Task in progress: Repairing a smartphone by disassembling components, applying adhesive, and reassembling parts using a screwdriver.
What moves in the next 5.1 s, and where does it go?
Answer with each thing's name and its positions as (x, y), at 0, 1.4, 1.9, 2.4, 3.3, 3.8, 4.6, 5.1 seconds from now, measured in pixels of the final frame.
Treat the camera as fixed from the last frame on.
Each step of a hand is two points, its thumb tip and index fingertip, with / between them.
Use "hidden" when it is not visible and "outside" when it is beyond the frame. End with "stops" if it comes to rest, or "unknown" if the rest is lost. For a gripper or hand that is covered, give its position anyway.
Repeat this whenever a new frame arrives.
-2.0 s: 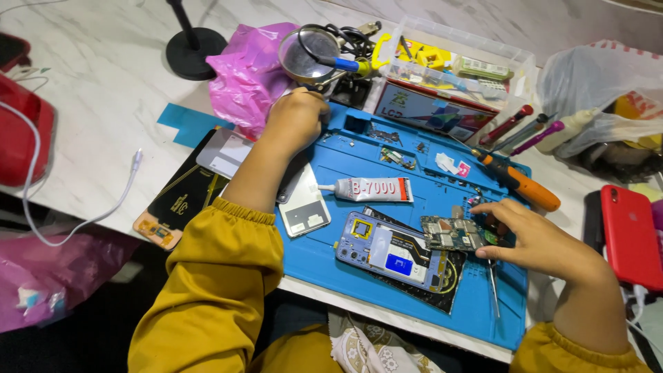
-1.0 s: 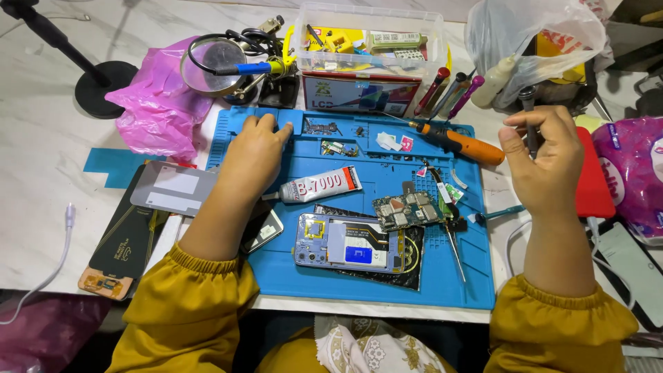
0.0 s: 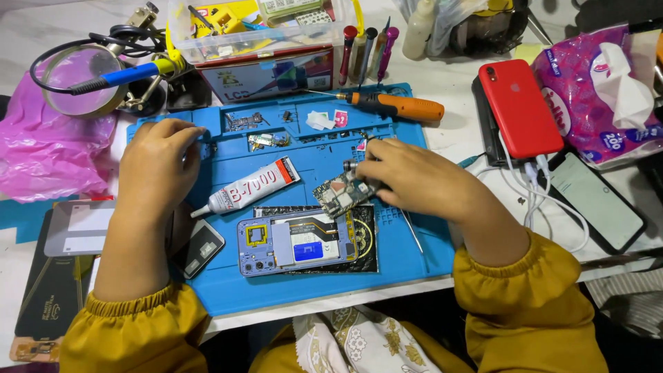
blue opened smartphone frame: (294, 243) (294, 243) (315, 235) (306, 233) (300, 239) (296, 245) stops
phone motherboard with metal shields: (346, 192) hidden hidden (338, 140) (332, 151) (333, 155) stops
left hand: (191, 146)/(202, 131) (301, 200)/(293, 184) (326, 252)/(296, 205) (321, 268)/(283, 225) (314, 279)/(292, 266) (165, 326)/(121, 320) outside outside

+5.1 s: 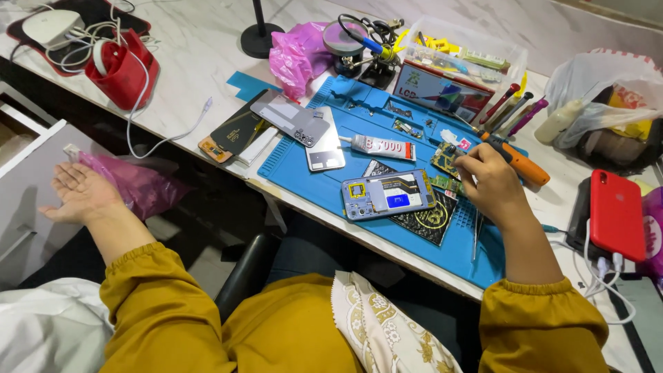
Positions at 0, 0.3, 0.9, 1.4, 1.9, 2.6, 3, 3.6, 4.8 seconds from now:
silver precision screwdriver with black cap: (477, 234) (477, 234) (434, 171) (430, 173) (431, 179) (443, 176) (448, 171) (440, 171) (444, 162)
left hand: (40, 209)/(53, 180) (37, 197)/(51, 168) (44, 191)/(58, 163) (54, 188)/(62, 162) (85, 166)/(88, 146) (66, 172)/(69, 164) (65, 173)/(63, 166) (64, 168)/(65, 164) (76, 161)/(74, 140)
right hand: (460, 171)/(455, 163) (460, 174)/(445, 171) (438, 184)/(425, 183) (436, 184)/(423, 184) (434, 189)/(421, 185) (441, 185)/(428, 180) (445, 180)/(436, 175) (431, 182)/(427, 170) (430, 174)/(433, 158)

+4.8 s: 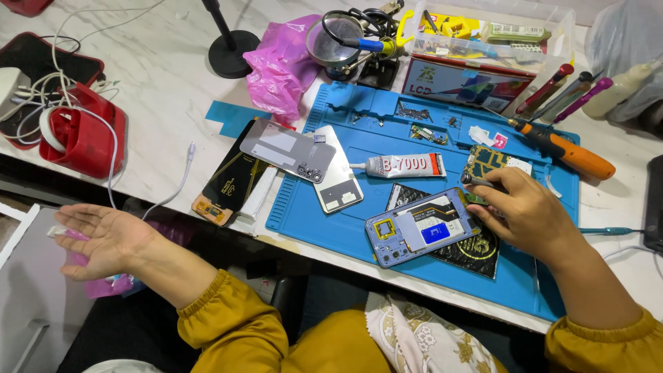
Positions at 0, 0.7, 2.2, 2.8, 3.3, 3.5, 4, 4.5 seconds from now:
silver precision screwdriver with black cap: (480, 183) (479, 182) (475, 179) (480, 189) (480, 188) (477, 191) (487, 185) (524, 187)
left hand: (60, 271)/(54, 238) (66, 266)/(58, 235) outside (346, 210)/(333, 231) (401, 179)/(391, 191) (391, 167)/(395, 185) (359, 187)/(363, 185) (362, 207)/(362, 206)
right hand: (468, 205)/(467, 185) (470, 205)/(471, 186) (470, 208)/(470, 184) (474, 213)/(476, 196) (472, 214)/(476, 196) (471, 214)/(475, 199) (495, 198)/(481, 193) (500, 194)/(499, 183)

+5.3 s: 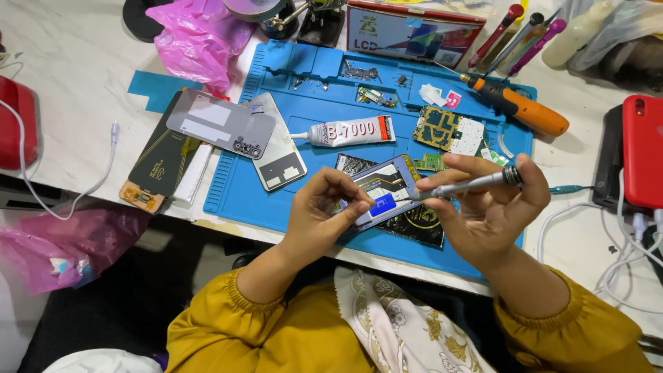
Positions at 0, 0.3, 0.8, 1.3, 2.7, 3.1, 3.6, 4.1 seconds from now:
blue opened smartphone frame: (378, 195) (378, 195) (378, 195) (378, 195) (359, 199) stops
silver precision screwdriver with black cap: (471, 185) (465, 204) (463, 207) (460, 218) (427, 168) (429, 168) (428, 166) (418, 181)
left hand: (367, 204)/(353, 195) (376, 214)/(361, 203) (381, 217)/(363, 206) (385, 218)/(365, 210) (284, 191)/(281, 191) (286, 191)/(284, 193) (287, 192)/(287, 194) (298, 192)/(295, 192)
right hand: (434, 201)/(521, 167) (430, 219)/(523, 185) (430, 221)/(523, 197) (418, 226)/(509, 215) (409, 185)/(441, 147) (413, 186)/(446, 145) (416, 181)/(446, 143) (408, 186)/(424, 161)

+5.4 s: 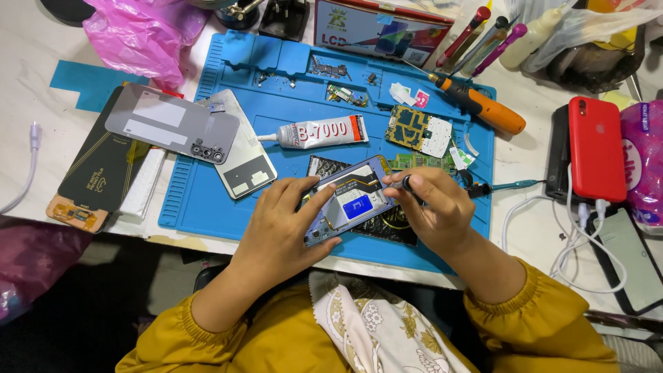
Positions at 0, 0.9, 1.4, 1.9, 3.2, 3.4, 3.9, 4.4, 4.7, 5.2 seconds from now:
silver precision screwdriver with black cap: (401, 183) (402, 181) (409, 184) (408, 182) (399, 181) (402, 177) (406, 171) (404, 181) (445, 183) (443, 180)
left hand: (332, 236)/(335, 186) (297, 195)/(298, 174) (286, 161)/(289, 175) (294, 162)/(290, 165) (375, 154)/(372, 135) (381, 163)/(379, 144) (377, 173)/(381, 156) (375, 166)/(382, 151) (383, 170)/(392, 157) (384, 174)/(395, 160)
right hand: (390, 188)/(409, 174) (395, 185)/(413, 163) (398, 188)/(420, 169) (392, 191)/(413, 170) (390, 189)/(406, 164) (392, 188)/(416, 161) (395, 184)/(416, 151) (394, 188)/(419, 167) (428, 189)/(488, 185) (427, 187)/(487, 183)

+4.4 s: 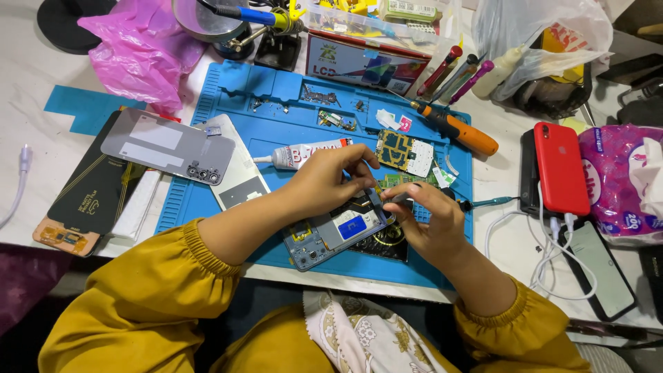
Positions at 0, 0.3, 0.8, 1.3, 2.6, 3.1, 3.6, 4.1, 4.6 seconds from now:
silver precision screwdriver with black cap: (399, 198) (437, 198) (434, 196) (441, 191) (392, 186) (383, 197) (395, 211) (398, 202) (397, 200)
left hand: (369, 185)/(376, 171) (377, 188)/(386, 176) (378, 191)/(388, 178) (381, 193)/(389, 178) (353, 180)/(362, 170) (349, 183)/(356, 176) (266, 170)/(265, 165) (257, 159)/(248, 154) (252, 159)/(246, 154)
right hand: (388, 204)/(413, 184) (421, 205)/(476, 199) (420, 202)/(474, 197) (421, 201)/(480, 190) (383, 192)/(407, 169) (378, 200)/(388, 182) (384, 212)/(403, 198) (387, 213)/(408, 192) (387, 205)/(403, 189)

